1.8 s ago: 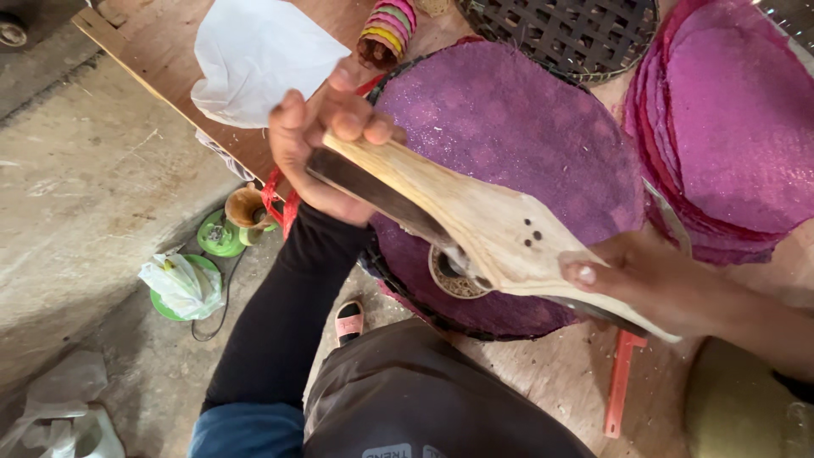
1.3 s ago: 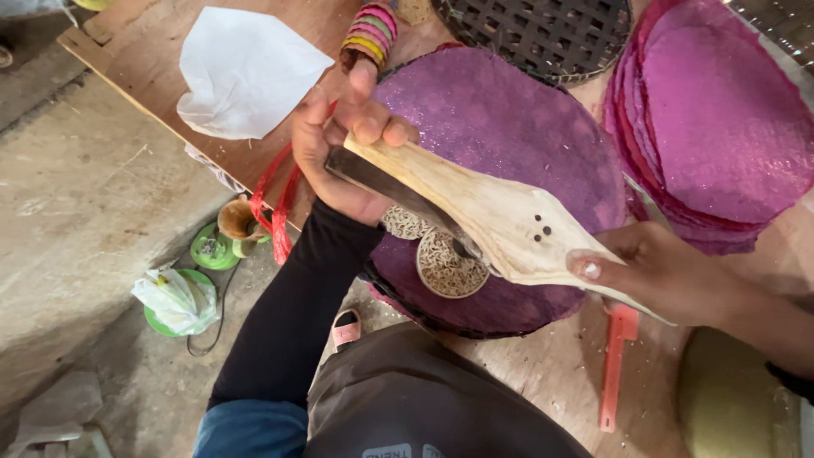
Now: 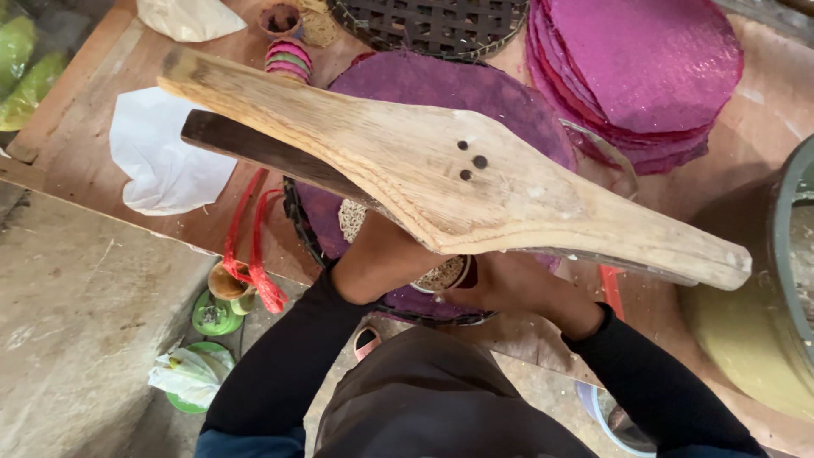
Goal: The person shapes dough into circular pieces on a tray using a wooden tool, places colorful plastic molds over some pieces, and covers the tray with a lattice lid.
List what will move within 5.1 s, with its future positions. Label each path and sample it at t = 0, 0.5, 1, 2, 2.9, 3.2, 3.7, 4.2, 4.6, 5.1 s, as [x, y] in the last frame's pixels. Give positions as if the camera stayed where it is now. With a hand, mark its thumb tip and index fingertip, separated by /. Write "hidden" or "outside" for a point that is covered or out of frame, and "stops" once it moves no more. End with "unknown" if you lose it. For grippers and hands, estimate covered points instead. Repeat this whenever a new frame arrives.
light wooden press plunger: [452, 178] [463, 192] [571, 195] [541, 205] [610, 190] [621, 218] outside outside outside outside
press barrel with dark wooden handles: [401, 219] [411, 221] [523, 221] [515, 237] [555, 218] [545, 160] outside outside outside outside
white plastic ring mold: [439, 270] [494, 262] [490, 253] stops
left hand: [472, 235]/[475, 197] [484, 241]/[490, 195] [274, 40]/[396, 24] [372, 111]/[380, 145] [431, 135]/[481, 149] [664, 272]/[646, 258] outside outside outside outside
right hand: [448, 299]/[445, 220] [529, 222]/[529, 212] [654, 262]/[630, 282] [616, 216]/[667, 264] [680, 219]/[680, 258] [791, 181]/[764, 172] outside outside outside outside

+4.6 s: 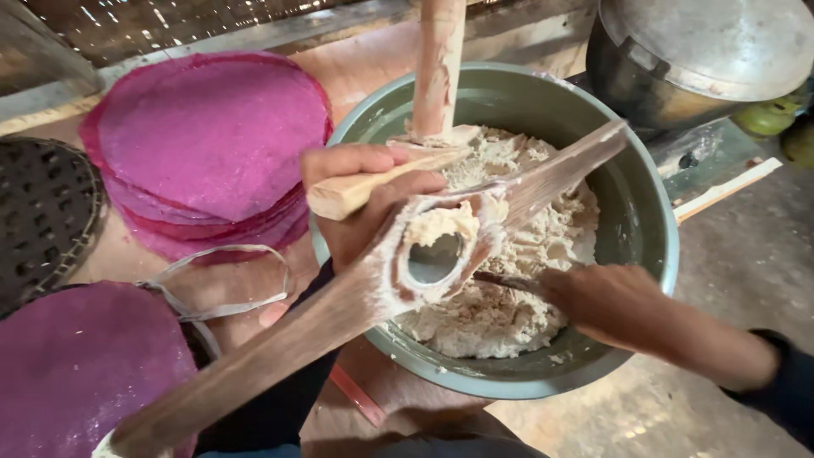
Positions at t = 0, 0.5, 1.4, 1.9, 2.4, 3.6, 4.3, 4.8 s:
light wooden press plunger: [420, 146] [376, 146] [398, 161] [457, 155] [447, 144] [373, 131] [301, 436] [187, 419]
press barrel with dark wooden handles: [435, 252] [408, 239] [434, 240] [482, 248] [486, 199] [434, 177] outside outside
long dark dough spatula: [515, 282] [538, 154] [531, 319] [653, 261] [621, 267] [557, 267] [535, 415] hidden
left hand: [453, 203]/[432, 187] [415, 184]/[397, 176] [438, 198]/[423, 187] [498, 224]/[497, 194] [497, 192]/[482, 160] [453, 174]/[417, 131] [87, 347]/[94, 285] outside
right hand: [559, 296]/[554, 290] [509, 174]/[507, 158] [546, 335]/[502, 314] [730, 301]/[691, 253] [715, 334]/[665, 271] [590, 298]/[587, 261] [405, 386]/outside outside/[172, 384]

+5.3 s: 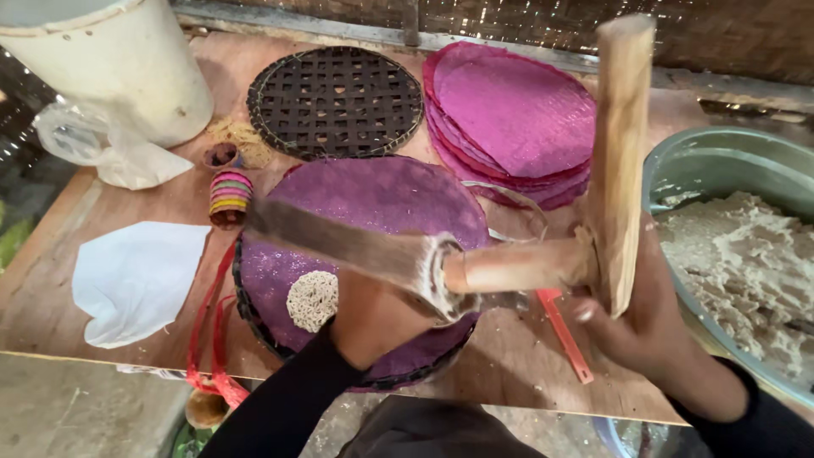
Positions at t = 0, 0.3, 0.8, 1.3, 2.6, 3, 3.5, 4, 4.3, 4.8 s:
light wooden press plunger: [604, 242] [541, 260] [602, 172] [540, 212] [527, 177] [470, 179] [435, 187] [430, 201] [506, 172] [445, 217]
press barrel with dark wooden handles: [439, 274] [491, 311] [522, 232] [505, 256] [463, 225] [434, 234] [405, 245] [385, 252] [448, 225] [416, 249]
white plastic ring mold: [451, 301] [451, 301] [451, 301] [451, 301] [451, 301] [476, 293] [460, 281] [427, 270] [407, 264] [407, 264]
left hand: [475, 283]/[464, 251] [514, 383]/[522, 326] [419, 206]/[430, 124] [345, 165]/[392, 152] [524, 248]/[481, 198] [492, 250]/[458, 202] [462, 257]/[427, 211] [446, 259]/[414, 205] [337, 227]/[345, 143] [229, 170]/[261, 171]
right hand: [577, 300]/[613, 201] [545, 351]/[557, 224] [688, 251]/[612, 256] [602, 219]/[575, 256] [569, 245]/[549, 224] [490, 323]/[477, 278] [464, 289]/[447, 226] [532, 201]/[477, 224] [562, 228]/[537, 248] [504, 205]/[501, 237]

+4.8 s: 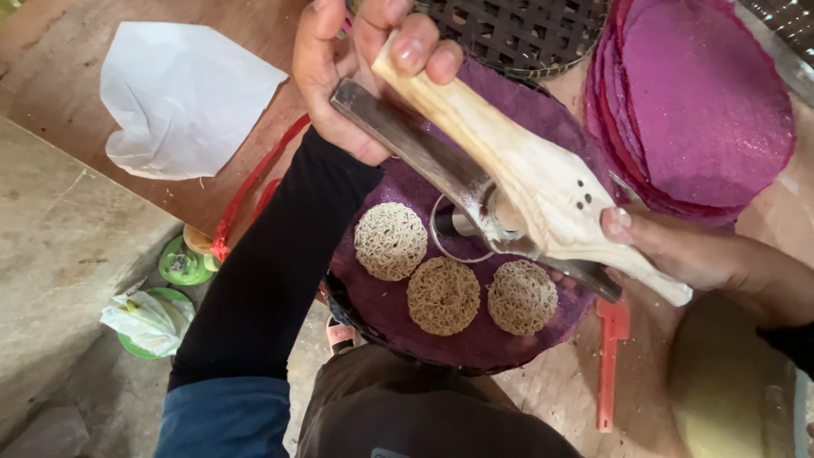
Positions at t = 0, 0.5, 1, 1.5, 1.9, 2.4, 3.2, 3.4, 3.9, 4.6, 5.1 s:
light wooden press plunger: [547, 197] [551, 197] [522, 170] [523, 174] [530, 158] [536, 125] [436, 126] [415, 120] [563, 226] outside outside
press barrel with dark wooden handles: [490, 214] [501, 223] [484, 192] [484, 203] [487, 182] [465, 146] [373, 150] [357, 147] [460, 239] outside outside
white plastic ring mold: [464, 226] [464, 226] [464, 226] [464, 226] [464, 226] [464, 226] [503, 219] [582, 223] [567, 236] [550, 250] [550, 250]
left hand: outside/[371, 13] [341, 32]/[378, 55] [331, 12]/[365, 43] [327, 28]/[365, 54] outside [535, 184]/[539, 136] [479, 194]/[467, 141] [476, 189]/[455, 119] [556, 222]/[565, 175] outside outside
right hand: [612, 214]/[576, 240] [616, 221]/[598, 259] [581, 200]/[596, 231] [569, 207]/[591, 239] [579, 193]/[585, 221] [613, 197]/[563, 174] [516, 258]/[525, 168] [565, 256]/[608, 153] outside outside outside

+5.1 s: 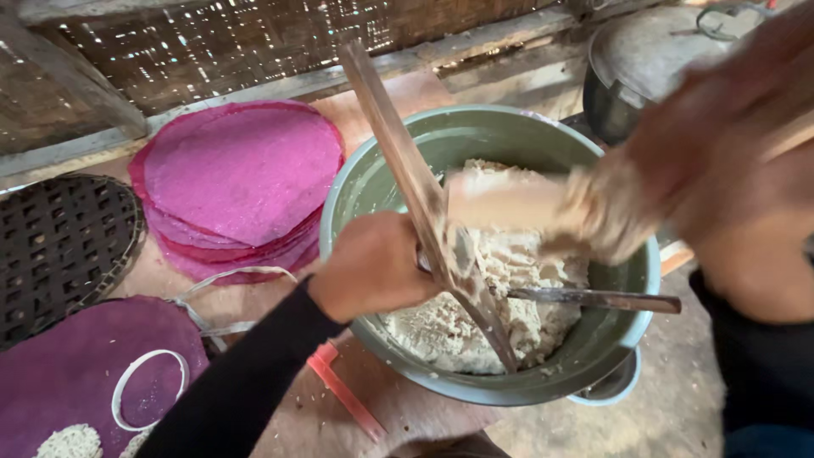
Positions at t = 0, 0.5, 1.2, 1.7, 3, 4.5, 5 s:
light wooden press plunger: [610, 204] [396, 120] [310, 137] [317, 136] [419, 147] [141, 442] outside
press barrel with dark wooden handles: [443, 248] [314, 184] [324, 189] [329, 183] [450, 199] outside outside
long dark dough spatula: [591, 299] [591, 299] [511, 195] [480, 257] [560, 261] [349, 371] hidden
left hand: [454, 284]/[435, 255] [427, 236]/[437, 191] [373, 210]/[381, 174] [374, 205]/[379, 175] [477, 189]/[447, 157] [5, 357]/outside outside
right hand: [702, 142]/[696, 145] [528, 301]/[541, 262] [445, 221]/[429, 197] [444, 278]/[439, 270] [631, 313]/[633, 275] [256, 366]/[240, 323] outside

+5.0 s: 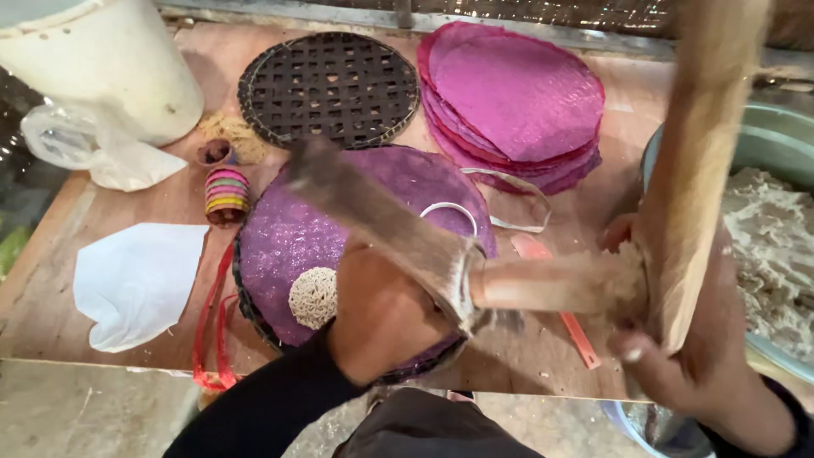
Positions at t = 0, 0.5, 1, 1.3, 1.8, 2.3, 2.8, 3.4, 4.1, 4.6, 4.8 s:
light wooden press plunger: [661, 261] [545, 236] [535, 99] [516, 131] [512, 125] [512, 125] [512, 125] [512, 125] [513, 108] [557, 194] [542, 199]
press barrel with dark wooden handles: [458, 282] [484, 261] [567, 100] [548, 123] [542, 119] [542, 119] [542, 119] [542, 119] [549, 116] [478, 248] [471, 267]
round woven tray with purple liner: [365, 261] [365, 261] [365, 261] [365, 261] [383, 253] [399, 244] [410, 269] [402, 251] [413, 257] stops
left hand: [482, 303]/[471, 262] [509, 291]/[490, 254] [302, 390]/[308, 402] [369, 397]/[381, 400] [370, 398]/[360, 384] [364, 387]/[376, 381] [300, 371]/[333, 373] [243, 240]/[253, 253] [269, 226]/[250, 213] [291, 153]/[319, 123] [228, 188]/[300, 172]
right hand: [610, 332]/[654, 207] [578, 347]/[517, 295] [533, 147]/[551, 122] [511, 154]/[547, 123] [418, 115]/[413, 152] [415, 116]/[422, 157] [482, 154]/[463, 189] [538, 226]/[518, 247] [536, 141]/[551, 148] [643, 244]/[568, 219] [632, 244]/[544, 244]

